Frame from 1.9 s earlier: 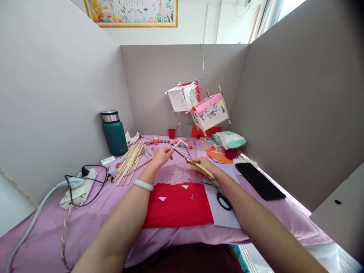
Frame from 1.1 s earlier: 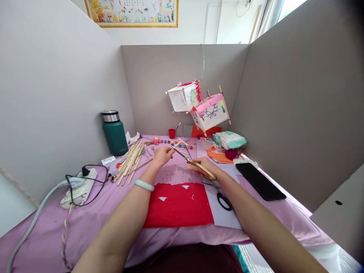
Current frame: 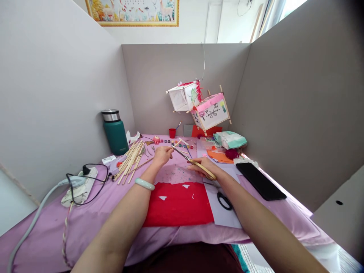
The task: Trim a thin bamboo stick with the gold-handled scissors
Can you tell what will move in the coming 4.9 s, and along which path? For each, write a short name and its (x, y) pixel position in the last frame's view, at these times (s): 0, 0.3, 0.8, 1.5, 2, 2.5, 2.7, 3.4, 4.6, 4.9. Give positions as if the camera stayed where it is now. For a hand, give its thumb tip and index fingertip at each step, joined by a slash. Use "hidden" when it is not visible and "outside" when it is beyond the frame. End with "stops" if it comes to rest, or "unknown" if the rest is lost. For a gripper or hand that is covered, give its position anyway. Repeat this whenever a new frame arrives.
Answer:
thin bamboo stick: (175, 146) (175, 146) (175, 146) (182, 149) stops
left hand: (173, 149)/(174, 155) (173, 150)/(175, 154) (173, 150)/(173, 156) (180, 152)/(181, 159) (180, 153)/(181, 159) (181, 152)/(181, 152) (181, 152)/(181, 152) (181, 151)/(180, 153) (179, 151)/(180, 153) (179, 151)/(181, 156)

